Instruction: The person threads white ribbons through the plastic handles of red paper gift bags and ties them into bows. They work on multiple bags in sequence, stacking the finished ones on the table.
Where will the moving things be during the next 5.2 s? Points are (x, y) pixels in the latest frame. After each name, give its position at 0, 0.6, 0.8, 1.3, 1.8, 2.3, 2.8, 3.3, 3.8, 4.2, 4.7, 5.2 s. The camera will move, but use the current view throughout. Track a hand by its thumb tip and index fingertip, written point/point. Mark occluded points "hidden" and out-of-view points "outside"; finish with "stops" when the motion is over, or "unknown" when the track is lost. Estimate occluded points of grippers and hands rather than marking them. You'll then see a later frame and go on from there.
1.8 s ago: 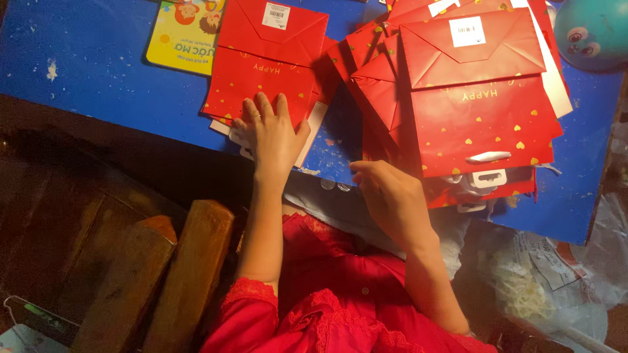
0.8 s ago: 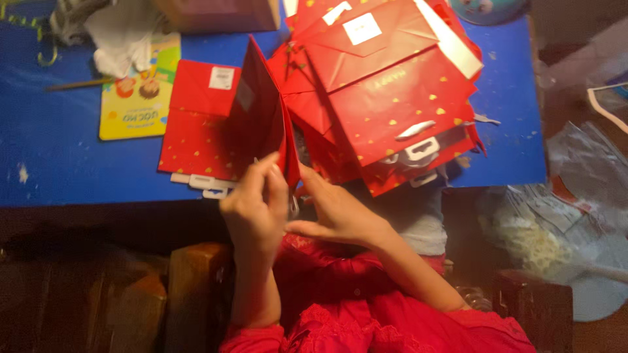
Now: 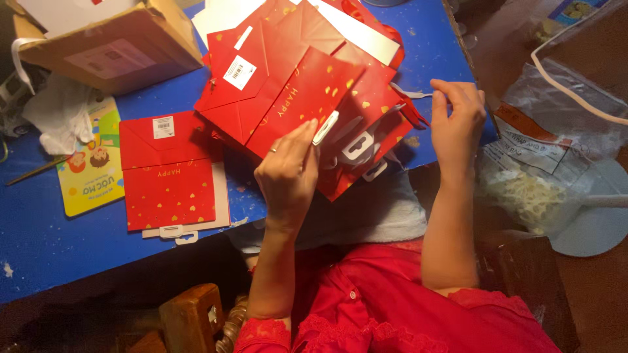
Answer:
red paper gift bag with gold hearts: (281, 93) (300, 83) (301, 81) (306, 85) (304, 79) (308, 84) (302, 89) (302, 88) (306, 85) (309, 86) stops
white ribbon: (414, 94) (429, 72) (438, 89) (389, 124) (328, 128) (361, 138) (340, 132) (321, 126) (326, 133) (323, 129) (307, 129) (297, 131)
left hand: (311, 144)/(311, 122) (340, 135)/(337, 112) (344, 137)/(337, 114) (358, 147)/(341, 115) (328, 136)/(331, 118) (339, 141)/(340, 126) (325, 131)/(326, 128) (305, 122)/(306, 122) (334, 134)/(332, 127) (333, 131)/(333, 129) (327, 130)/(330, 123) (310, 123)/(315, 126)
right hand: (435, 91)/(433, 79) (464, 82)/(465, 86) (488, 96)/(491, 100) (408, 125)/(411, 117) (342, 133)/(343, 125) (346, 138)/(349, 125) (337, 139)/(341, 126) (333, 141)/(339, 135) (339, 142)/(341, 130) (343, 138)/(341, 120) (348, 139)/(346, 123) (348, 140)/(348, 124)

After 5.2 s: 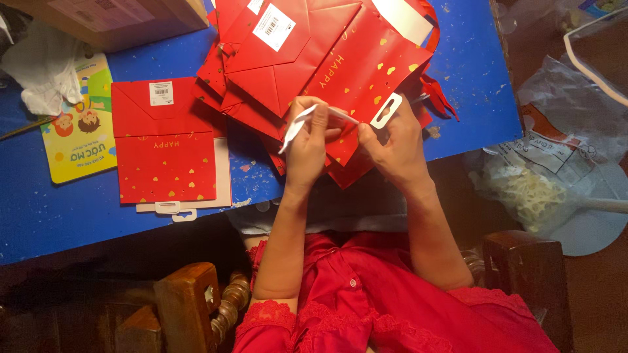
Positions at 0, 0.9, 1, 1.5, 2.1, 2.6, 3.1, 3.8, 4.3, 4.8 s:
red paper gift bag with gold hearts: (327, 65) (326, 64) (326, 64) (327, 63) (328, 64) (332, 62) (333, 63) (330, 64) (325, 73) (314, 86)
white ribbon: (312, 112) (306, 101) (305, 108) (304, 103) (306, 111) (312, 122) (286, 137) (327, 137) (375, 98) (369, 101)
left hand: (323, 103)/(326, 107) (345, 117)/(343, 105) (351, 121)/(348, 112) (344, 115)/(340, 100) (336, 111)/(339, 111) (285, 118)/(293, 117) (207, 141)/(207, 127) (328, 100)/(338, 104) (373, 98)/(360, 109) (369, 95)/(364, 111)
right hand: (361, 124)/(363, 107) (362, 126)/(363, 110) (362, 126)/(362, 110) (362, 127)/(364, 109) (364, 127)/(365, 109) (372, 126)/(375, 108) (375, 126)/(380, 104) (371, 128)/(392, 89) (368, 131)/(385, 85) (397, 126)/(375, 101)

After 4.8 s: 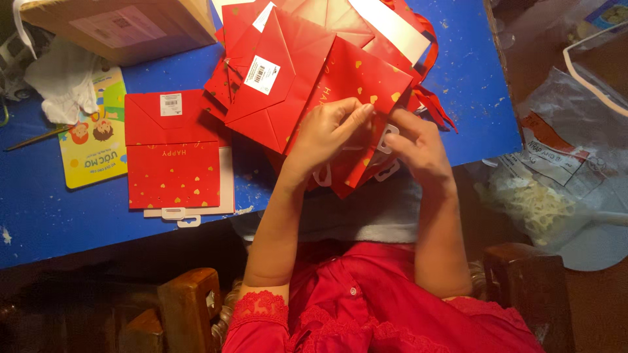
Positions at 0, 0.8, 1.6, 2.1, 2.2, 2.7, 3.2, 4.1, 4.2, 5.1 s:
white ribbon: (369, 113) (362, 117) (366, 110) (345, 95) (346, 95) (346, 93) (354, 96) (356, 105) (354, 109) (353, 115)
left hand: (369, 107)/(364, 123) (362, 104)/(357, 127) (353, 99)/(348, 123) (327, 91)/(339, 92) (324, 93)/(337, 95) (328, 92)/(339, 96) (339, 96)/(350, 101) (342, 100)/(350, 95) stops
right hand: (397, 138)/(376, 113) (393, 107)/(394, 108) (455, 104)/(446, 100) (405, 105)/(410, 98) (405, 106)/(408, 96) (411, 104)/(415, 95) (405, 109)/(410, 91) (420, 98)/(415, 97) (410, 103)/(409, 97) (411, 95)/(409, 97)

